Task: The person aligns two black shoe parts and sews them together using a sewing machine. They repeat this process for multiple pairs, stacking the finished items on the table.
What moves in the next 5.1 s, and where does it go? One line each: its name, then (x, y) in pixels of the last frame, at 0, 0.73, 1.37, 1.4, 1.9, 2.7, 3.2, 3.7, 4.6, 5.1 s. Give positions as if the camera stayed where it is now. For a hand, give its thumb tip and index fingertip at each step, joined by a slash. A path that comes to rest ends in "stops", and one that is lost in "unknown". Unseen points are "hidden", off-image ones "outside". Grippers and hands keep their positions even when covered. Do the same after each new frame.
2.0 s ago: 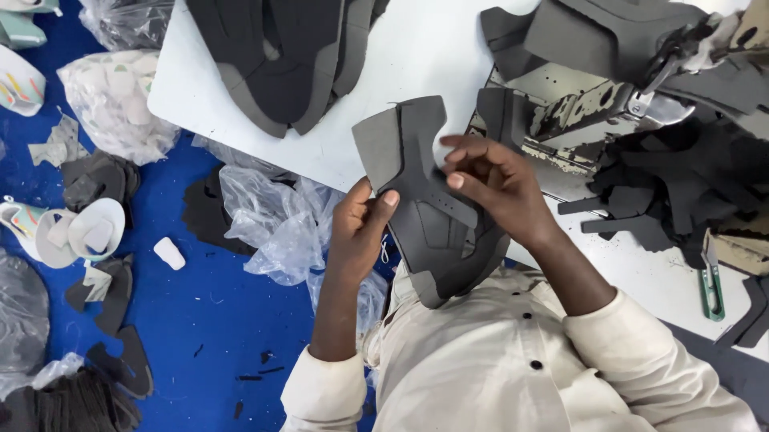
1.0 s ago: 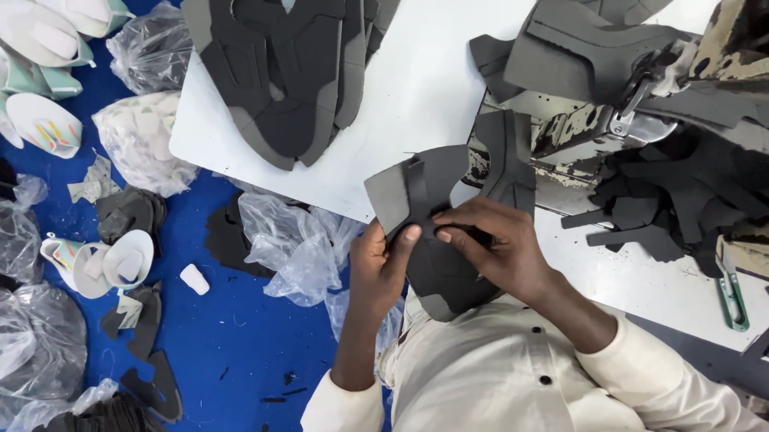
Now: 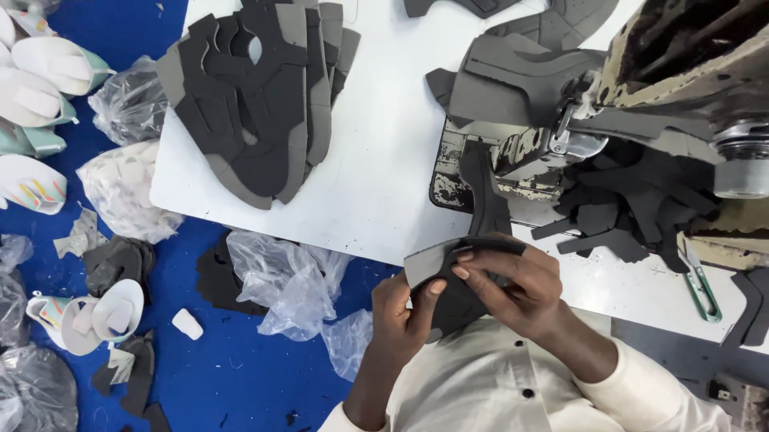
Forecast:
black and grey shoe upper: (463, 276) (486, 270) (540, 254) (541, 253) (544, 251) (538, 247) (536, 240) (531, 227) (536, 224) (524, 204)
black Y-shaped overlay piece: (457, 254) (495, 243) (558, 215) (559, 214) (560, 209) (559, 210) (555, 189) (553, 171) (555, 169) (555, 161)
black and grey shoe upper: (535, 86) (535, 86) (535, 86) (535, 86) (535, 86) (535, 86) (535, 86) outside (546, 51) (546, 51)
left hand: (443, 282)/(439, 269) (469, 272)/(463, 262) (532, 222)/(524, 211) (533, 221)/(526, 209) (536, 212)/(529, 198) (532, 199)/(524, 196) (536, 181)/(519, 157) (526, 175)/(512, 153) (529, 171)/(527, 165) (545, 132)/(539, 127)
right hand: (460, 271)/(467, 255) (487, 255)/(500, 232) (551, 203)/(560, 167) (553, 202)/(561, 166) (561, 205)/(571, 168) outside (578, 149)/(574, 135) (578, 91)/(572, 82) (568, 218)/(570, 183) (571, 208)/(570, 172)

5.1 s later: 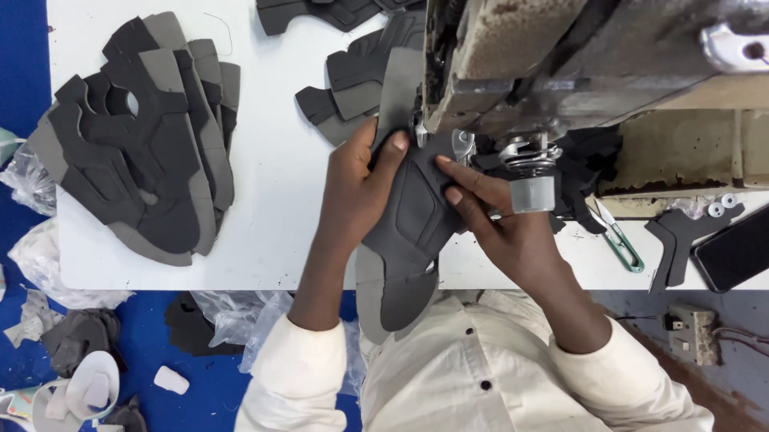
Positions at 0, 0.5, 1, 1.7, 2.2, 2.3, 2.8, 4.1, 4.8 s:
black and grey shoe upper: (408, 204) (389, 193) (397, 192) (387, 183) (383, 175) (381, 172) (365, 161) (391, 165) (382, 162)
black Y-shaped overlay piece: (425, 156) (426, 142) (431, 146) (431, 139) (432, 138) (431, 134) (408, 77) (387, 83) (358, 85)
left hand: (402, 133)/(405, 127) (416, 110)/(400, 110) (434, 146)/(381, 90) (418, 153)/(367, 79) (422, 148)/(377, 73) (420, 142)/(377, 67) (409, 124)/(373, 45) (385, 143)/(372, 125) (371, 154)/(351, 138)
right hand: (453, 197)/(444, 163) (442, 196)/(444, 152) (453, 195)/(449, 154) (463, 190)/(451, 157) (479, 200)/(447, 164) (484, 198)/(447, 159) (472, 190)/(439, 147) (468, 195)/(422, 153) unknown

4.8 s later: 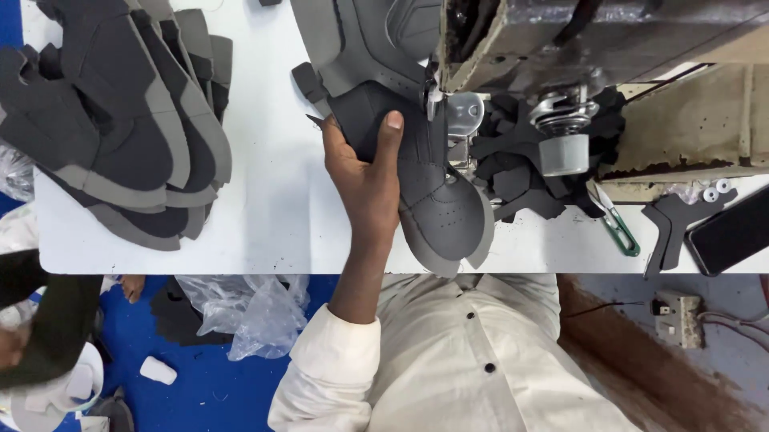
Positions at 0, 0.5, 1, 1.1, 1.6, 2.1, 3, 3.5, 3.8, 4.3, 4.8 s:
black and grey shoe upper: (402, 126) (415, 131) (413, 139) (409, 139) (468, 158) (484, 146) (465, 144) (452, 126) (438, 129) (499, 116) (548, 110)
black Y-shaped overlay piece: (384, 42) (420, 42) (429, 51) (427, 55) (444, 198) (456, 194) (458, 158) (452, 120) (438, 125) (453, 89) (437, 47)
left hand: (393, 115)/(371, 100) (416, 104)/(395, 80) (384, 47)/(370, 51) (392, 35)/(383, 54) (453, 231)/(453, 224) (460, 194)/(414, 138) (456, 165)/(435, 125) (461, 134)/(421, 82) (420, 137)/(384, 116) (435, 96)/(392, 45) (467, 124)/(451, 84)

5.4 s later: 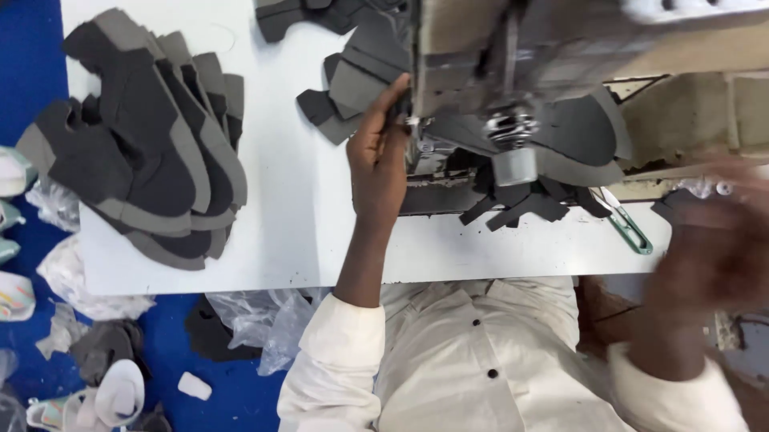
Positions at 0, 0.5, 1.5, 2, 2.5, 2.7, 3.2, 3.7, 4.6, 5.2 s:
black and grey shoe upper: (493, 120) (488, 123) (419, 69) stops
black and grey shoe upper: (126, 138) (126, 138) (126, 138) (126, 138) (126, 138) (126, 138) (100, 142) (102, 163) (348, 263) (356, 269)
left hand: (399, 124)/(399, 81) (398, 126)/(393, 85) (384, 185)/(363, 148) (364, 195)/(337, 170) unknown
right hand: (633, 205)/(630, 176) outside/(750, 171) (582, 137)/(540, 136) (533, 247)/(537, 240) (524, 252)/(530, 249) (523, 229)/(528, 225) (535, 214)/(536, 209) (549, 208)/(555, 206) (506, 158)/(498, 132) (531, 208)/(526, 208)

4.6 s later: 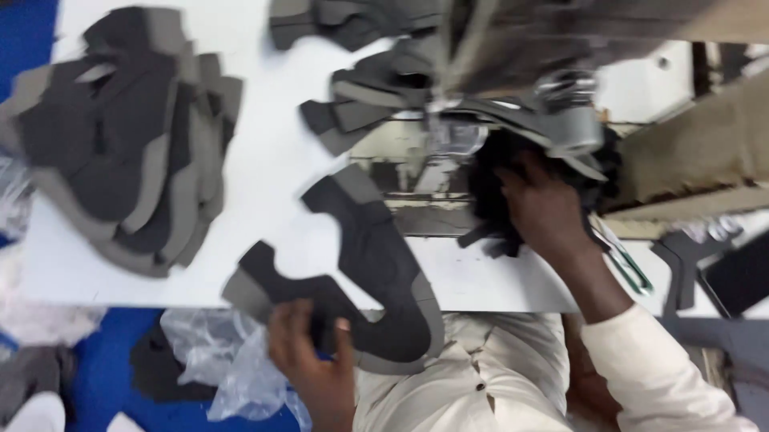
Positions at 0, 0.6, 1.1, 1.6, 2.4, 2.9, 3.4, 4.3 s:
black and grey shoe upper: (348, 282) (367, 283) (352, 275) (345, 277) (363, 279) (362, 279) (360, 307) (384, 306)
black Y-shaped overlay piece: hidden (532, 211) (285, 277) (274, 280) (301, 274) (303, 274) (333, 285) (376, 286)
left hand: (344, 323)/(305, 308) (299, 309)/(296, 296) (260, 328)/(293, 292) (255, 327)/(294, 293) (302, 321)/(307, 299) (298, 321)/(311, 303) (333, 321)/(338, 318) (365, 320)/(370, 315)
right hand: (508, 195)/(503, 171) (531, 244)/(525, 244) (307, 296)/(294, 287) (294, 301)/(279, 290) (333, 298)/(323, 285) (332, 302)/(318, 292) (351, 310)/(345, 300) (380, 307)/(374, 291)

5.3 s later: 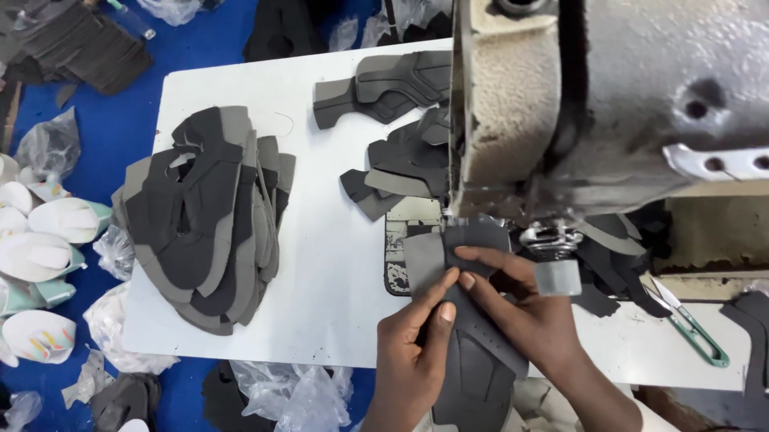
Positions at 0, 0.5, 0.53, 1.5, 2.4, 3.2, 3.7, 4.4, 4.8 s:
black and grey shoe upper: (439, 162) (439, 162) (439, 162) (439, 162) (423, 104) (421, 114) stops
black and grey shoe upper: (466, 330) (461, 332) (462, 332) (462, 335) (483, 342) (477, 337) (476, 333) (444, 298) (435, 290)
black Y-shaped overlay piece: (475, 288) (470, 285) (471, 285) (477, 288) (485, 289) (477, 274) (476, 269) (475, 244) (473, 245)
left hand: (448, 304)/(451, 274) (443, 298)/(449, 268) (444, 298)/(450, 267) (446, 292)/(448, 258) (454, 276)/(451, 244) (457, 287)/(442, 249) (450, 281)/(427, 241) (450, 224)/(434, 189) (454, 204)/(441, 166)

